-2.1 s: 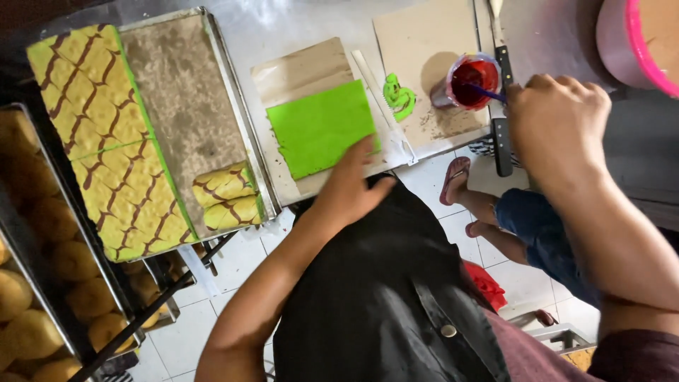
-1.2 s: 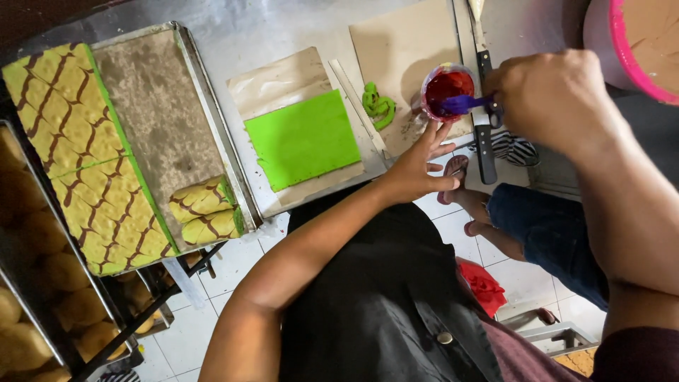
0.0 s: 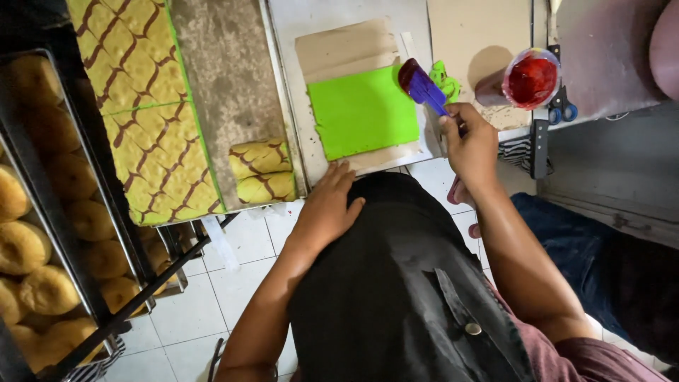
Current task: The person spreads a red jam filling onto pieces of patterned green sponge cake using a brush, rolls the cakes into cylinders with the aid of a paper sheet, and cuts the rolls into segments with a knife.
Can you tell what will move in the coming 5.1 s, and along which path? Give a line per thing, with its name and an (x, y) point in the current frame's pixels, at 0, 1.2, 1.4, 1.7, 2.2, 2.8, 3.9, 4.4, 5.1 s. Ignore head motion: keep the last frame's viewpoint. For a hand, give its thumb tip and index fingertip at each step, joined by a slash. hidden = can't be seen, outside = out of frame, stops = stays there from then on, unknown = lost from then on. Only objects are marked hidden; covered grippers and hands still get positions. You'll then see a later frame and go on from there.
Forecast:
purple plastic spatula: (433, 95) (343, 116) (407, 107) (402, 116) (409, 110) (366, 107) (396, 110) (418, 133) (362, 157)
left hand: (362, 199)/(354, 173) (355, 213)/(354, 173) (355, 214)/(354, 174) (356, 214)/(352, 174) (356, 211)/(352, 172) (359, 210)/(354, 172) (360, 194)/(337, 161) (361, 194)/(339, 161) (367, 197)/(354, 168)
right hand: (445, 121)/(445, 113) (361, 134)/(357, 126) (409, 134)/(406, 125) (427, 141)/(421, 133) (424, 134)/(420, 123) (382, 120)/(377, 110) (420, 120)/(408, 115) (447, 133)/(437, 129) (394, 164)/(385, 161)

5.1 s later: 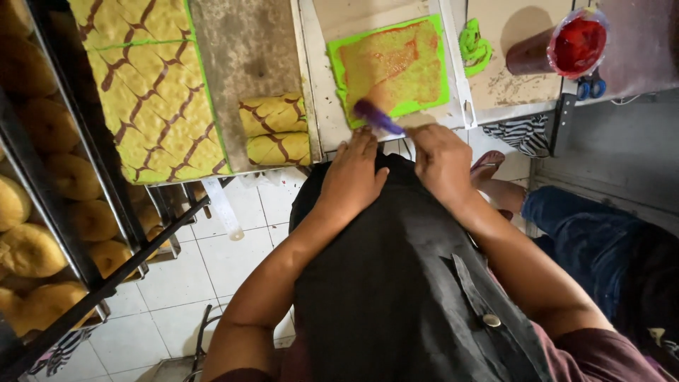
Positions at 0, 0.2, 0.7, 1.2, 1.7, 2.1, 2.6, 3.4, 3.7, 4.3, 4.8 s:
purple plastic spatula: (386, 123) (430, 98) (460, 56) (377, 76) (371, 79) (418, 75) (448, 93) (469, 87) (453, 92) (441, 76) (659, 62)
left hand: (388, 167)/(374, 134) (386, 168)/(373, 135) (385, 168)/(373, 135) (385, 167)/(373, 134) (385, 167)/(372, 133) (384, 167)/(372, 134) (381, 164)/(365, 129) (381, 165)/(367, 130) (380, 164)/(368, 129) (366, 166)/(360, 135) (370, 158)/(360, 135)
right hand: (420, 132)/(411, 128) (439, 118)/(434, 114) (464, 86)/(459, 76) (400, 97)/(391, 81) (420, 73)/(396, 82) (435, 91)/(427, 84) (493, 98)/(470, 101) (488, 119)/(489, 109) (467, 119)/(460, 114) (461, 102)/(446, 98) outside

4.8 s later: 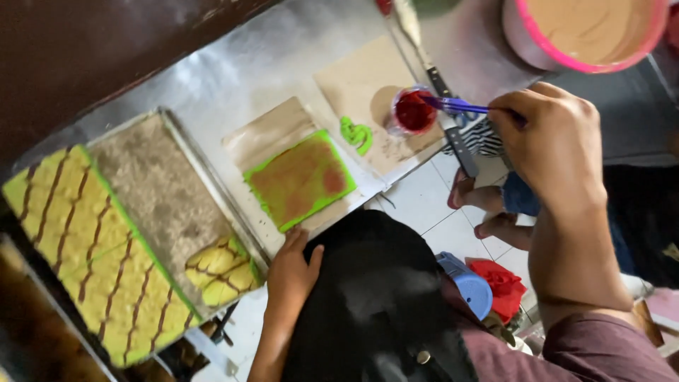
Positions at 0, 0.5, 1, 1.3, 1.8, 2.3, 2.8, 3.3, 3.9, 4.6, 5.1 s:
purple plastic spatula: (463, 106) (442, 108) stops
patterned green sponge cake piece: (300, 180) (300, 180) (298, 176) (298, 176) (301, 174) (298, 165) (292, 165) (296, 172) stops
brown paper sheet: (289, 166) (289, 166) (289, 163) (288, 163) (291, 163) (286, 153) (284, 152) (285, 158) stops
left hand: (319, 246)/(305, 229) (318, 244)/(302, 227) (300, 232)/(301, 227) (312, 230)/(302, 225) (299, 191)/(282, 185) (284, 148)/(279, 152) (298, 204)/(279, 188) (301, 207)/(299, 202) (301, 210)/(306, 200) (303, 213)/(309, 205) (297, 207)/(307, 199)
right hand: (493, 108)/(489, 106) (372, 169)/(374, 172) (341, 202)/(347, 202) (338, 194)/(343, 193) (332, 206)/(334, 205) (318, 176)/(321, 175) (312, 175)/(316, 171) (325, 189)/(329, 187) (323, 198)/(311, 193) (324, 199)/(316, 199) (327, 189)/(311, 196)

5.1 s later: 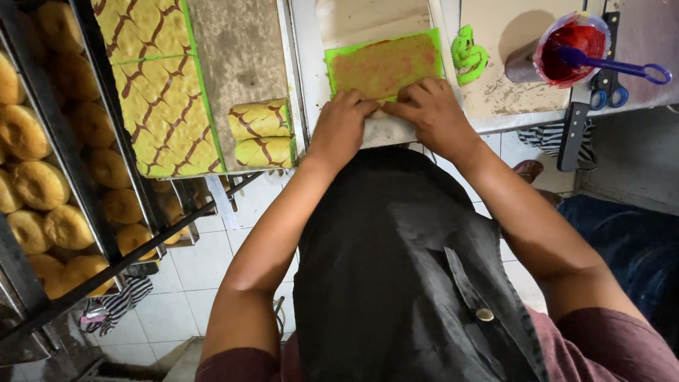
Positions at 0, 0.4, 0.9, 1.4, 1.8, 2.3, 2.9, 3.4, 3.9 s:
patterned green sponge cake piece: (384, 68) (383, 72) (383, 70) (385, 71) (384, 72) (380, 63) (385, 53) (382, 86) (382, 75)
brown paper sheet: (380, 53) (379, 56) (380, 54) (381, 53) (379, 48) (375, 40) (381, 32) (374, 69) (380, 66)
left hand: (363, 112)/(376, 109) (355, 121)/(365, 115) (354, 120)/(363, 112) (349, 120)/(356, 115) (347, 118)/(354, 115) (334, 102)/(342, 96) (321, 63)/(339, 46) (334, 93)/(339, 79) (326, 82)/(339, 60)
right hand: (406, 106)/(384, 106) (405, 105)/(384, 106) (415, 104)/(398, 103) (423, 96)/(418, 99) (425, 102)/(418, 103) (435, 78)/(426, 77) (428, 37)/(421, 32) (421, 65)/(415, 58) (411, 48)/(406, 43)

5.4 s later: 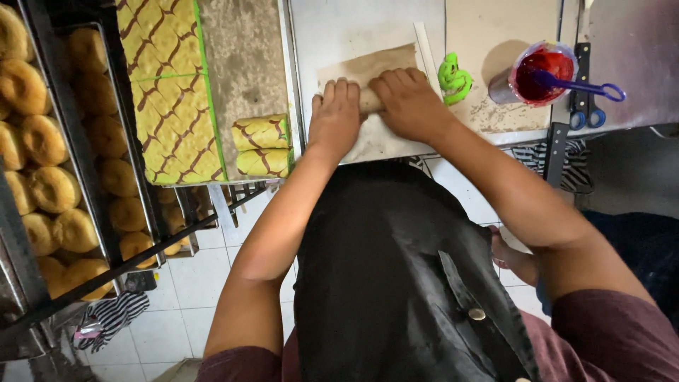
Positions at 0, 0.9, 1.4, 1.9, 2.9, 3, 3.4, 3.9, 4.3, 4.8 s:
brown paper sheet: (369, 77) (374, 82) (373, 86) (378, 84) (382, 128) (383, 129) (382, 127) (389, 138) stops
long serrated knife: (432, 74) (432, 74) (432, 74) (432, 74) (432, 74) (435, 67) (456, 69) (585, 34) (598, 48) (563, 58)
left hand: (361, 107)/(352, 85) (373, 120)/(360, 86) (369, 123)/(349, 95) (367, 120)/(349, 92) (372, 147)/(369, 130) (392, 163)/(395, 146) (406, 178)/(408, 165) (411, 114)/(421, 73) (421, 109)/(420, 73) (425, 91)/(423, 73)
right hand: (378, 105)/(374, 85) (389, 119)/(394, 84) (392, 118)/(392, 85) (394, 107)/(397, 69) (448, 141)/(458, 133) (447, 142)/(463, 129) (447, 138)/(455, 126) (450, 164)/(458, 136) (464, 163)/(462, 164) (450, 165)/(447, 157)

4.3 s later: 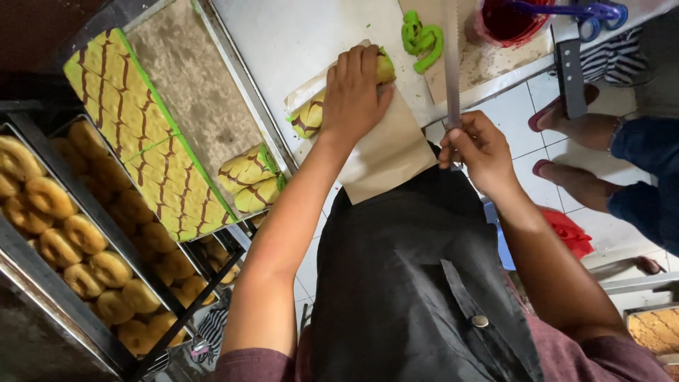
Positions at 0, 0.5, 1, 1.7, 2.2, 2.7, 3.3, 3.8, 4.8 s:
patterned green sponge cake piece: (342, 93) (341, 94) (340, 94) (338, 93) (342, 94) (344, 96) (341, 95) (350, 92) (341, 112)
brown paper sheet: (369, 129) (369, 129) (369, 129) (369, 129) (369, 129) (369, 129) (369, 129) (361, 121) (337, 62)
long serrated knife: (453, 80) (417, 95) (413, 98) (403, 77) (415, 83) (421, 90) (470, 59) (440, 95) outside
left hand: (392, 86)/(376, 49) (385, 71)/(377, 50) (382, 67)/(378, 61) (382, 68)/(377, 68) (385, 68)/(380, 67) (387, 69)/(381, 67) (385, 65)/(380, 62) (339, 62)/(343, 61) (322, 128)/(322, 138)
right hand: (455, 130)/(454, 131) (439, 139)/(433, 131) (438, 138)/(430, 135) (422, 127)/(416, 119) (423, 130)/(416, 119) (422, 129)/(416, 124) (460, 116)/(456, 105) (431, 145)/(441, 128) outside

